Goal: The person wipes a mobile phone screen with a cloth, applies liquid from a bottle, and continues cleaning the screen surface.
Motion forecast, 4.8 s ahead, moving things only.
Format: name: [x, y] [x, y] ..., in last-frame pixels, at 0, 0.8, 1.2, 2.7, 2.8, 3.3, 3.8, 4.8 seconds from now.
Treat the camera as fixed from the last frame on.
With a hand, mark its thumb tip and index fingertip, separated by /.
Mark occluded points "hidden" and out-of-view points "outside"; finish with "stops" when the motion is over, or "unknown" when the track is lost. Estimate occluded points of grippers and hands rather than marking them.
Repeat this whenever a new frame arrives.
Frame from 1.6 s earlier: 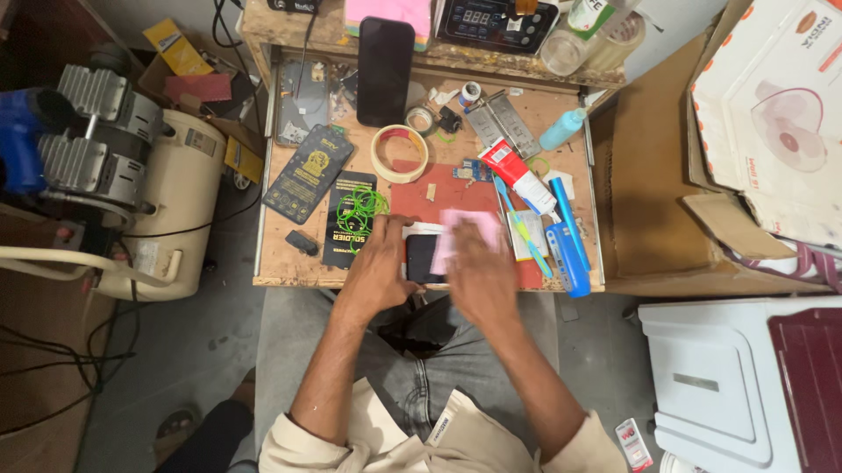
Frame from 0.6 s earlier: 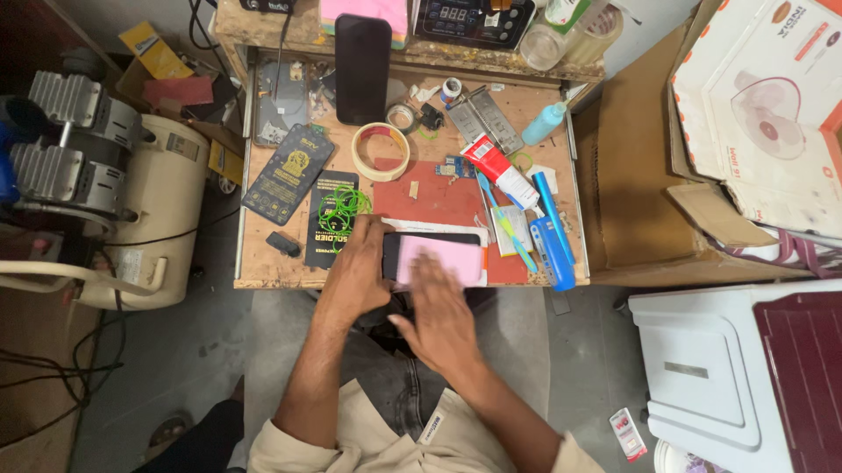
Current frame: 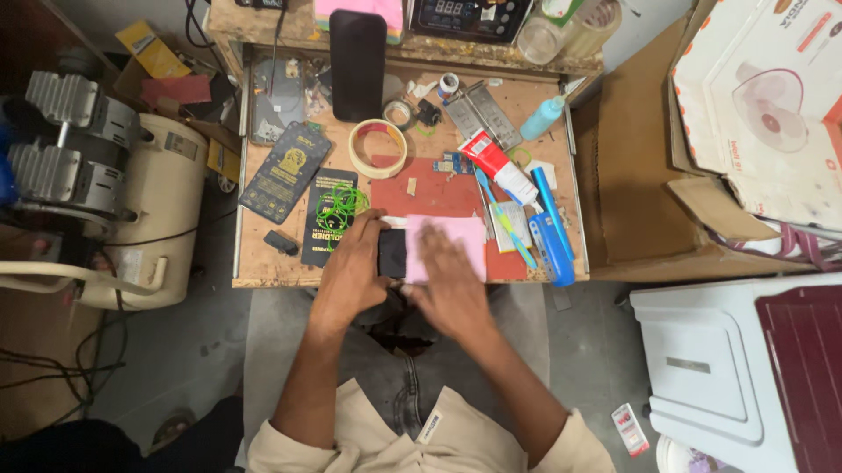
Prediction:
pink cleaning cloth: [445, 244] [465, 261] [407, 269] [429, 295] [430, 298] [439, 310] [446, 305] [438, 293]
left hand: [390, 281]/[388, 226] [377, 285]/[385, 227] [358, 274]/[381, 223] [411, 280]/[405, 282] [414, 300]/[412, 288] [407, 285]/[401, 275] [396, 278]/[419, 261] [436, 264]/[440, 293]
right hand: [407, 292]/[425, 235] [409, 298]/[447, 251] [366, 323]/[376, 279] [456, 294]/[462, 251] [449, 307]/[471, 251] [483, 312]/[471, 307] [509, 308]/[479, 289] [439, 305]/[461, 262]

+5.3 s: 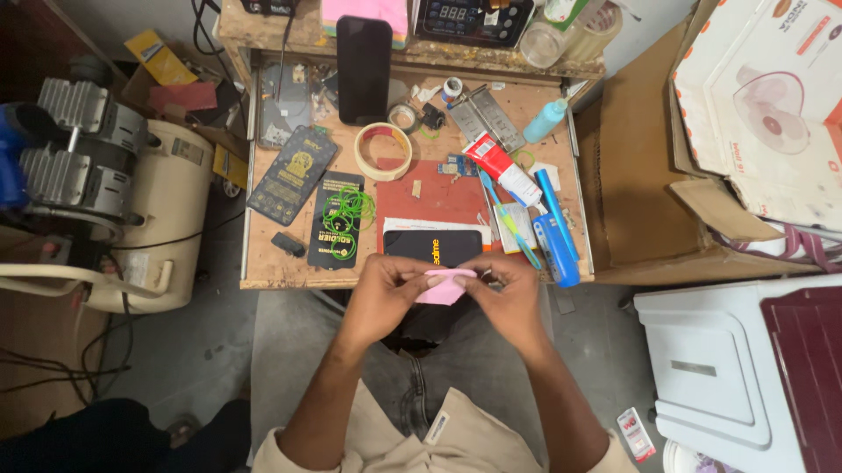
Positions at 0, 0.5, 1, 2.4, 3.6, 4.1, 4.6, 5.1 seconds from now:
pink cleaning cloth: [445, 286] [342, 231] [334, 229] [333, 233] [375, 242] [402, 261] [402, 263] [406, 243]
light blue squeeze bottle: [545, 120] [538, 122] [501, 242] [482, 257] [554, 129] [543, 123] stops
left hand: [434, 278]/[443, 272] [329, 226]/[327, 218] [320, 226]/[317, 216] [318, 227]/[315, 218] [365, 238]/[367, 227] [382, 259]/[390, 247] [370, 275]/[370, 229] [383, 292]/[381, 233]
right hand: [459, 278]/[460, 268] [526, 129]/[542, 115] [499, 269]/[503, 233] [480, 280]/[478, 247] [550, 139]/[559, 122] [485, 230]/[482, 205] [399, 296]/[400, 261] [384, 309]/[401, 247]

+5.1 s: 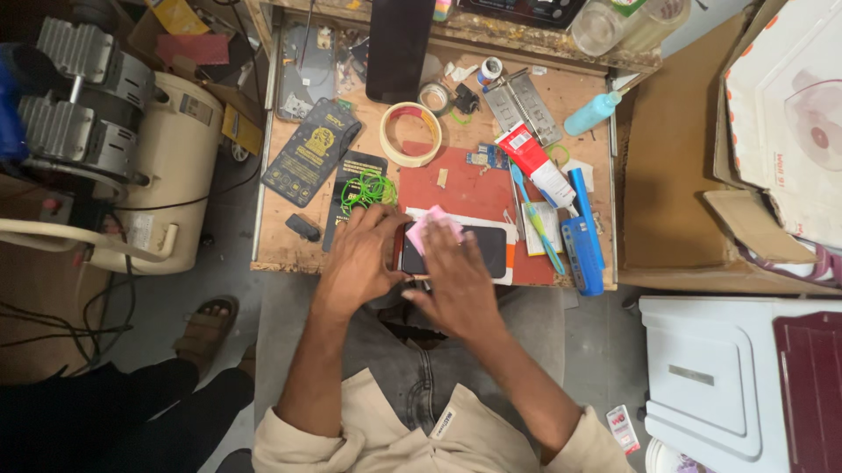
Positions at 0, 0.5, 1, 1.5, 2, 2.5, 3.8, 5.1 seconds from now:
pink cleaning cloth: [433, 230] [421, 249] [441, 267] [495, 252] [491, 236] [479, 236] [509, 262] [512, 262]
left hand: [404, 279]/[408, 218] [405, 279]/[406, 215] [405, 285]/[405, 219] [407, 285]/[408, 218] [405, 283]/[408, 218] [404, 279]/[410, 213] [433, 290]/[431, 217] [446, 281]/[448, 211]
right hand: [405, 298]/[428, 234] [402, 310]/[414, 247] [425, 328]/[440, 268] [461, 295]/[491, 245] [451, 274]/[484, 227] [445, 276]/[477, 228] [472, 298]/[510, 253] [473, 298]/[511, 253]

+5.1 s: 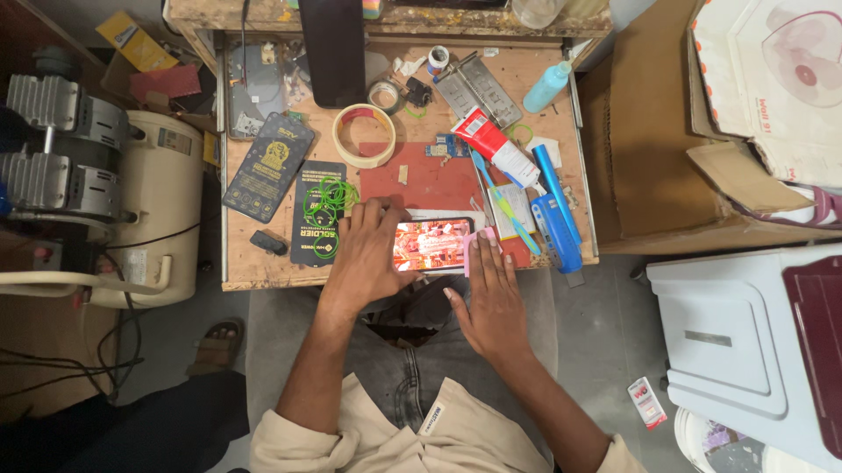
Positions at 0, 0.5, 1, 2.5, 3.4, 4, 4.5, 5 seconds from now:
pink cleaning cloth: [480, 250] [480, 249] [480, 254] [471, 233] [461, 253] [420, 271] [451, 271] [434, 282]
left hand: [415, 278]/[404, 208] [392, 286]/[386, 219] [392, 283]/[386, 218] [394, 277]/[387, 213] [390, 289]/[385, 216] [376, 289]/[385, 220] [376, 286]/[388, 220] [384, 285]/[390, 220]
right hand: [447, 291]/[478, 241] [449, 291]/[477, 242] [440, 305]/[476, 246] [438, 279]/[468, 228] [424, 304]/[456, 247] [397, 323]/[413, 267] [426, 317]/[443, 267] [435, 318]/[427, 279]

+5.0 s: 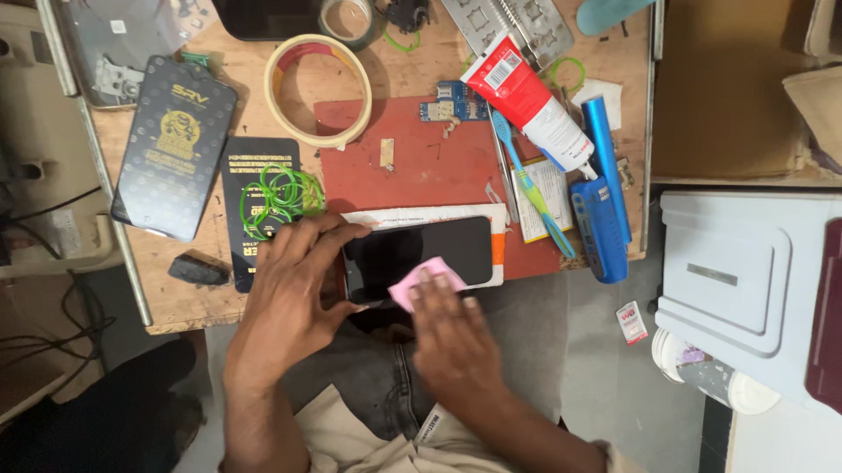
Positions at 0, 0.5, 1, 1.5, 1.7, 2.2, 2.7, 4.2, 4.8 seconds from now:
pink cleaning cloth: [426, 282] [481, 271] [468, 270] [386, 286] [471, 266] [409, 281] [403, 265] [430, 266] [394, 243]
left hand: [360, 313]/[362, 225] [360, 315]/[364, 226] [355, 316]/[363, 231] [353, 321]/[362, 238] [350, 324]/[360, 240] [344, 322]/[351, 244] [343, 324]/[352, 248] [347, 326]/[327, 220] [343, 320]/[328, 224]
right hand: [427, 329]/[418, 283] [470, 330]/[472, 274] [471, 321]/[457, 270] [406, 321]/[380, 285] [471, 327]/[459, 263] [425, 327]/[394, 283] [420, 318]/[390, 269] [398, 324]/[414, 250] [380, 314]/[378, 245]

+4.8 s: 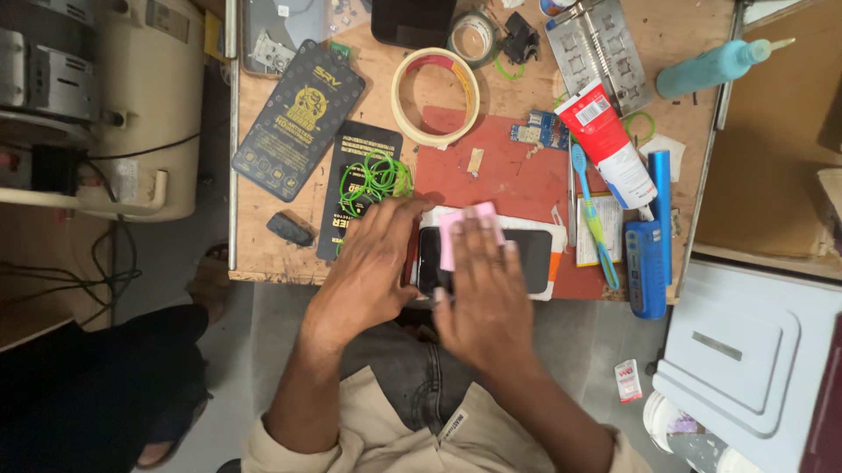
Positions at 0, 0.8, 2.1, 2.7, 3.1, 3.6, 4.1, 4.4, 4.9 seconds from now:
pink cleaning cloth: [470, 234] [492, 280] [545, 247] [536, 262] [512, 272] [390, 303] [478, 332] [492, 332] [481, 320]
left hand: [414, 294]/[430, 201] [419, 301]/[429, 221] [433, 297]/[430, 212] [434, 294]/[433, 211] [445, 277]/[439, 216] [420, 270]/[431, 215] [461, 306]/[473, 291] [471, 323]/[481, 308] [478, 310]/[476, 305]
right hand: [443, 298]/[457, 233] [471, 329]/[483, 272] [511, 293]/[547, 238] [495, 306]/[538, 252] [462, 318]/[487, 267] [389, 364]/[396, 299] [496, 364]/[512, 276] [516, 342]/[532, 269] [480, 336]/[501, 314]

